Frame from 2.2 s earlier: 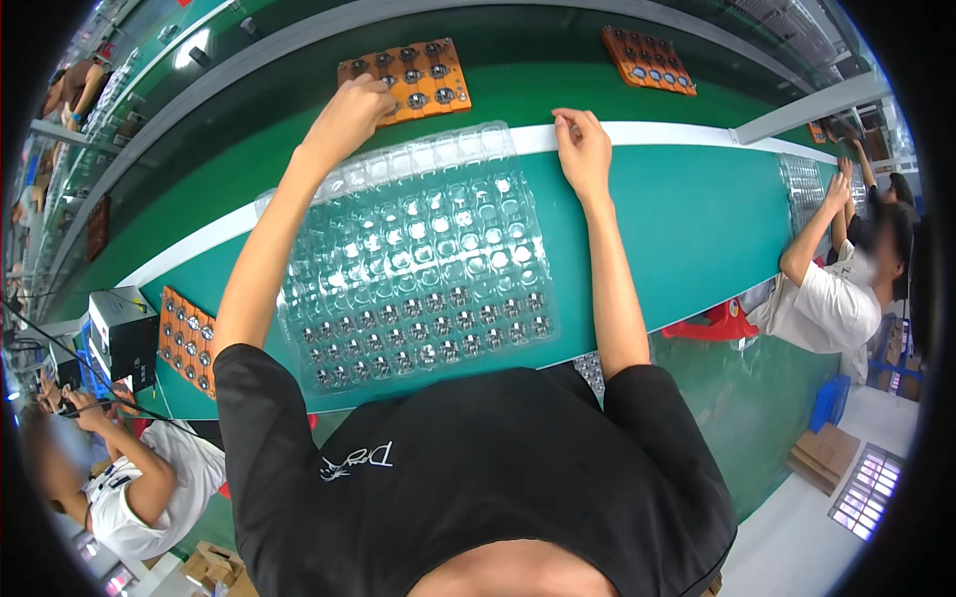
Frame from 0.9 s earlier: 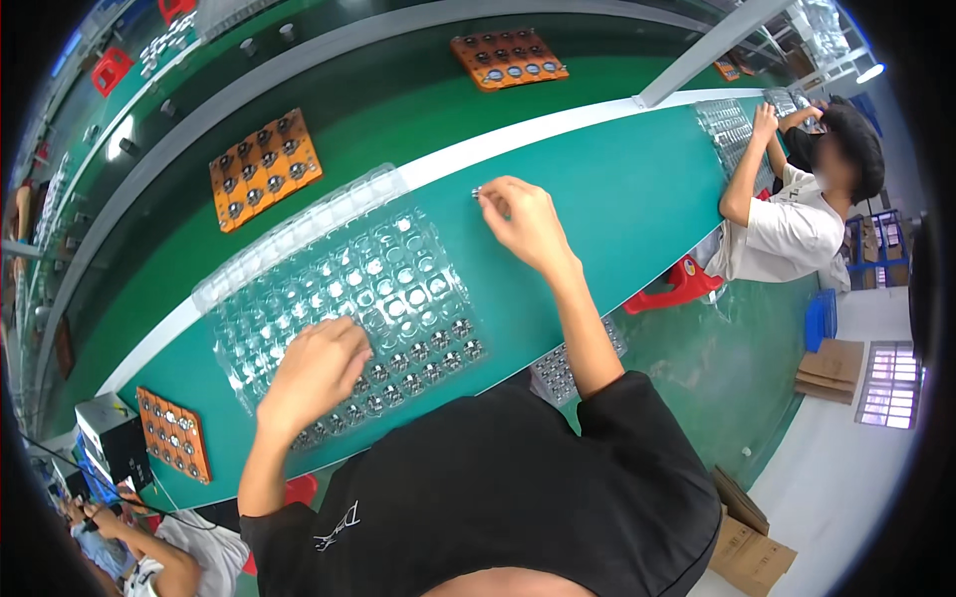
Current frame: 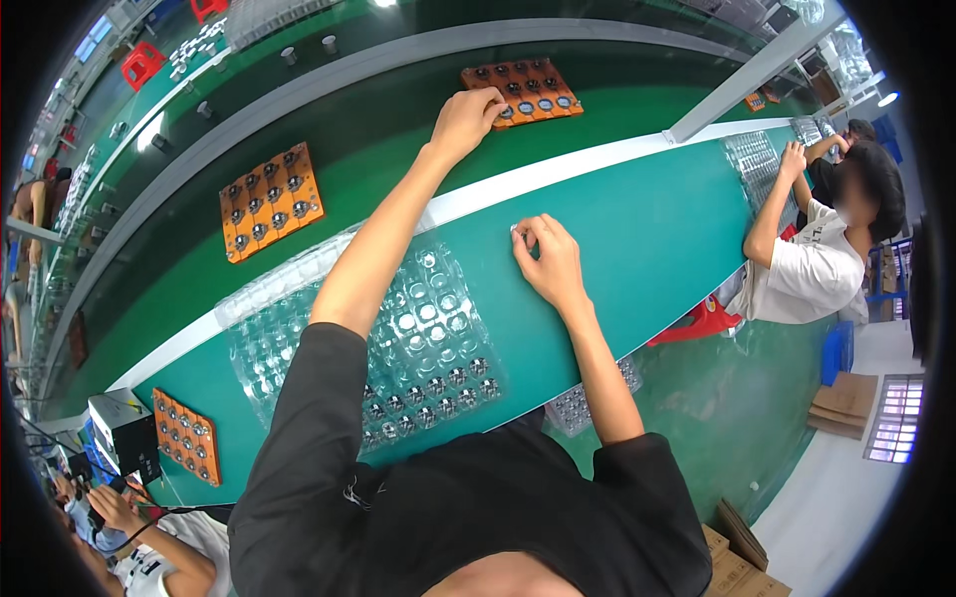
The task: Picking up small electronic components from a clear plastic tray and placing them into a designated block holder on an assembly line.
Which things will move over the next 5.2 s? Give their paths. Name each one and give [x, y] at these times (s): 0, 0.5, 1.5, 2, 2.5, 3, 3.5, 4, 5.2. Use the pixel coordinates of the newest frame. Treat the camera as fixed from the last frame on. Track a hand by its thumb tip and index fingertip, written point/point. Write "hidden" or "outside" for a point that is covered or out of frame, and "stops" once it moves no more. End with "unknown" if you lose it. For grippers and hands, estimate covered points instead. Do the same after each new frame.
small metal electronic component: [505, 109] [495, 110] [279, 207] stops
small metal electronic component: [514, 228] [513, 228] [523, 200] [474, 118] [463, 121] [301, 196] stops
small metal electronic component: [345, 399] [345, 399] [345, 399] [345, 399] [345, 399] [345, 399] [347, 396] [347, 233] [423, 136]
small metal electronic component: [364, 391] [364, 391] [364, 391] [364, 391] [364, 391] [364, 391] [361, 390] [455, 249] [516, 224]
left hand: [504, 105]/[498, 103] [497, 112]/[489, 112] [441, 134]/[437, 124] [311, 371]/[315, 370] [308, 379]/[312, 389] [348, 402]/[339, 389] [345, 401]/[341, 396] [340, 241]/[341, 234] [422, 133]/[417, 130]
right hand: [520, 235]/[524, 232] [518, 235]/[522, 233] [529, 199]/[529, 199] [479, 111]/[482, 107] [468, 117]/[468, 114] [393, 260]/[392, 249] [376, 399]/[380, 393] [464, 244]/[467, 239] [515, 225]/[521, 224]

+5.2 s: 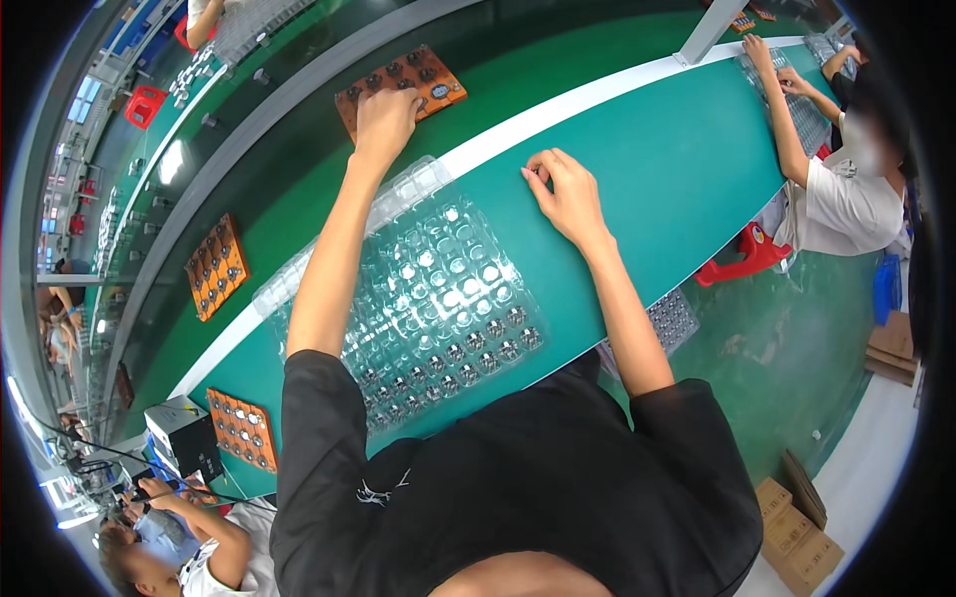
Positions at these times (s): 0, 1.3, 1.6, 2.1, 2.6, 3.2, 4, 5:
small metal electronic component: [418, 101] [315, 170] stops
small metal electronic component: [524, 170] [387, 117] [380, 124] [367, 134] [345, 148] stops
left hand: [418, 99]/[414, 98] [245, 281]/[262, 286] [247, 282]/[263, 286] [248, 280]/[263, 284] [263, 279]/[268, 281] [262, 284]/[264, 282] [264, 290]/[266, 285] [267, 283]/[267, 277]
right hand: [528, 172]/[534, 170] [412, 98]/[416, 95] [400, 103]/[403, 97] [390, 113]/[393, 109] [421, 83]/[436, 87] [480, 116]/[485, 116] [481, 123]/[486, 124] [462, 120]/[472, 121]

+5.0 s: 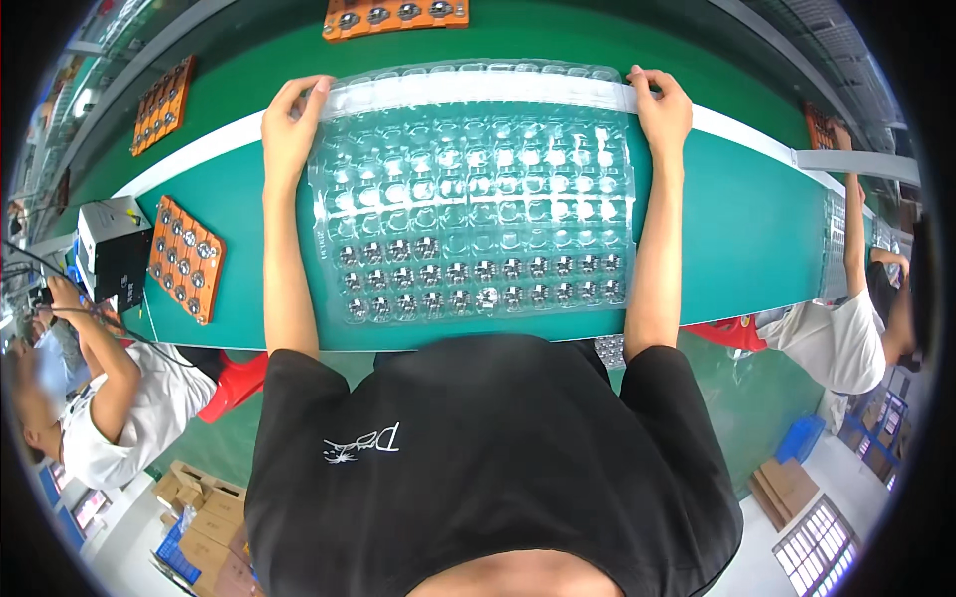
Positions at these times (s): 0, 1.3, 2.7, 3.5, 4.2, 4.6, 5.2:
left hand: [326, 87]/[326, 82] [324, 86]/[328, 79] [309, 85]/[314, 70] [305, 94]/[305, 99] [309, 90]/[319, 86] [302, 98]/[312, 94] [383, 252]/[383, 237]
right hand: [634, 69]/[635, 75] [638, 73]/[638, 75] [643, 77]/[644, 81] [642, 77]/[639, 82] [638, 73]/[637, 78] [597, 76]/[600, 73] [472, 262]/[466, 243]

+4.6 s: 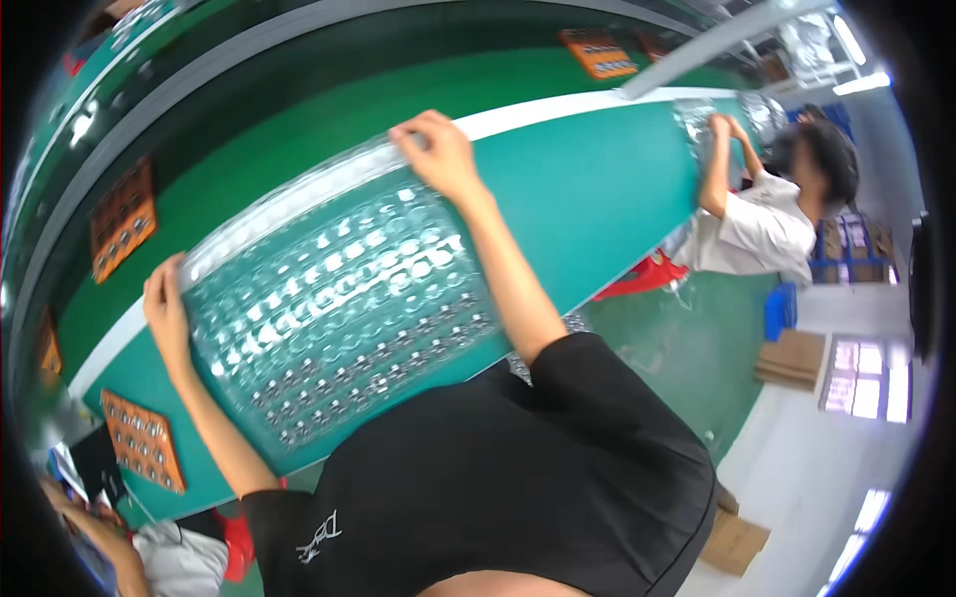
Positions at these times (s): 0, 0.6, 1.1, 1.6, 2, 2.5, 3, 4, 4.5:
small metal electronic component: [290, 379] [290, 379] [290, 373] [254, 292] [348, 165] [502, 106] [554, 77] [524, 80] [511, 81]
small metal electronic component: [308, 369] [308, 369] [317, 309] [508, 148] [551, 98] stops
left hand: [172, 266]/[179, 258] [280, 377]/[274, 366] [290, 384]/[284, 381] [241, 302]/[243, 297] [347, 167]/[344, 165] [515, 100]/[509, 95] [570, 71]/[564, 67] [548, 77]/[538, 75] [517, 54]/[515, 50]
right hand: [396, 135]/[400, 130] [349, 357]/[336, 344] [336, 314]/[329, 304] [512, 151]/[517, 152] [550, 97]/[549, 102] [550, 101]/[547, 103] stops

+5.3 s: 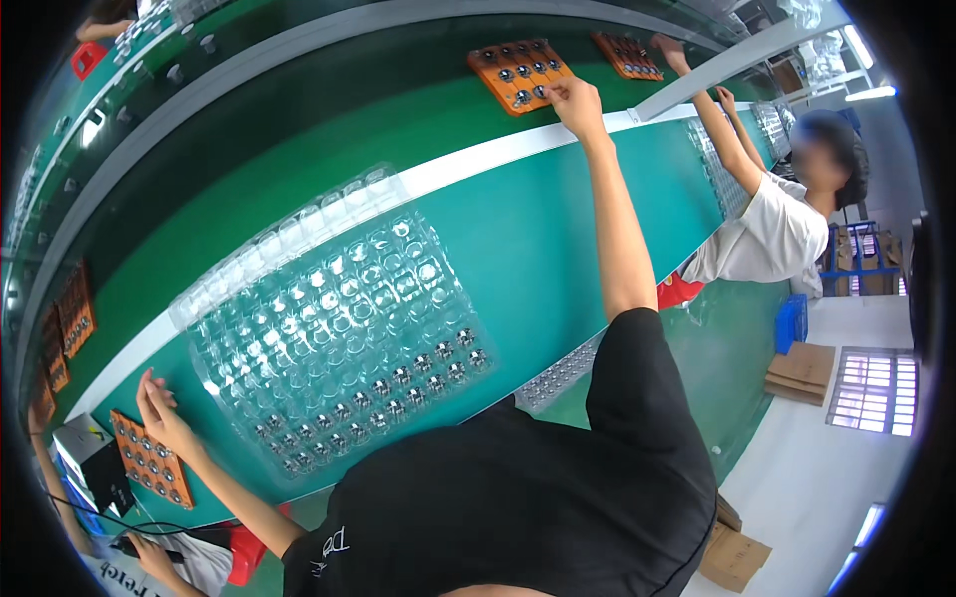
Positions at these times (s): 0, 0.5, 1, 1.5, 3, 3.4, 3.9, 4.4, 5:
small metal electronic component: [544, 91] [538, 91] [528, 90] [518, 93] [351, 139] stops
small metal electronic component: [261, 430] [261, 430] [261, 430] [261, 430] [231, 392] [365, 161] [464, 103] [446, 107] [434, 112]
small metal electronic component: [276, 422] [276, 422] [276, 422] [276, 422] [369, 248] [528, 192] stops
left hand: [150, 383]/[150, 368] [162, 388]/[163, 375] [164, 384]/[166, 372] [166, 382]/[168, 370] [223, 407]/[218, 405] [352, 170]/[352, 166] [471, 95]/[465, 89] [453, 106]/[443, 104] [438, 108]/[426, 107]
right hand: [545, 90]/[547, 89] [536, 91]/[539, 86] [525, 91]/[527, 89] [514, 94]/[518, 91] [379, 259]/[377, 249] [531, 193]/[535, 192] stops

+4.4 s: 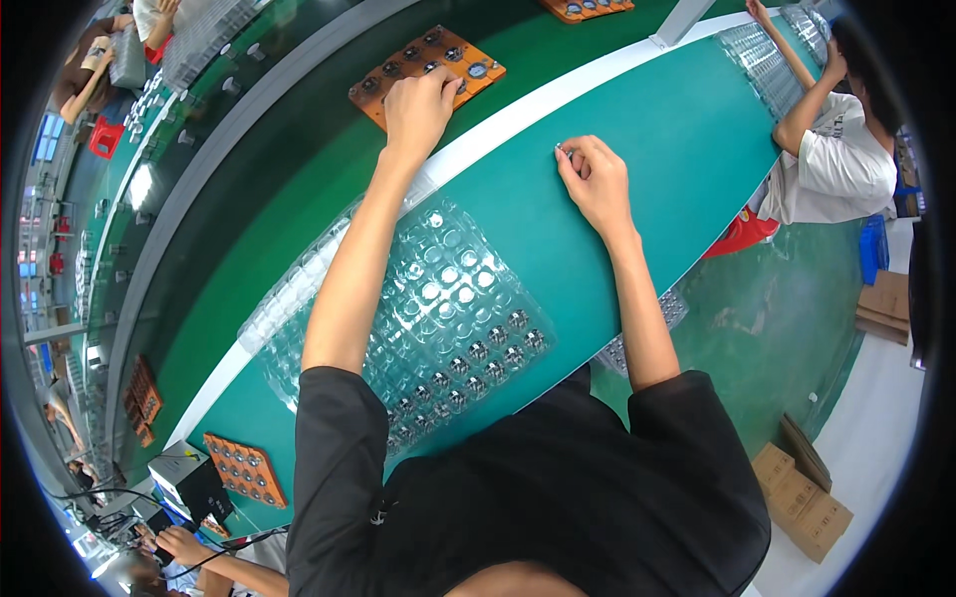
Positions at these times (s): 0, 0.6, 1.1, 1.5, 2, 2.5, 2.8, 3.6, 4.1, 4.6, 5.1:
small metal electronic component: [457, 84] [447, 91] [432, 100] [425, 104] [396, 120] stops
small metal electronic component: [560, 148] [561, 148] [560, 149] [555, 149] [422, 103] [403, 113] [398, 120] [370, 138] [347, 160] [318, 193] [318, 193]
small metal electronic component: [393, 415] [393, 415] [393, 415] [393, 415] [393, 415] [393, 415] [393, 415] [393, 415] [393, 415] [438, 382] [389, 191]
small metal electronic component: [409, 403] [409, 403] [409, 403] [409, 403] [409, 403] [409, 403] [409, 403] [409, 403] [409, 403] [449, 377] [523, 157]
left hand: [460, 82]/[450, 82] [444, 89]/[433, 90] [426, 96]/[419, 98] [422, 109]/[411, 109] [292, 157]/[294, 151] [226, 375]/[231, 365] [230, 369]/[236, 360] [222, 378]/[224, 369] [419, 403]/[405, 392] [444, 383]/[438, 380] [386, 197]/[386, 189]
right hand: [563, 155]/[567, 152] [564, 152]/[568, 150] [564, 153]/[569, 150] [561, 147]/[567, 146] [430, 97]/[435, 92] [407, 103]/[412, 95] [406, 104]/[412, 98] [387, 125]/[392, 115] [460, 372]/[454, 363] [472, 366]/[469, 358] [532, 154]/[533, 152]

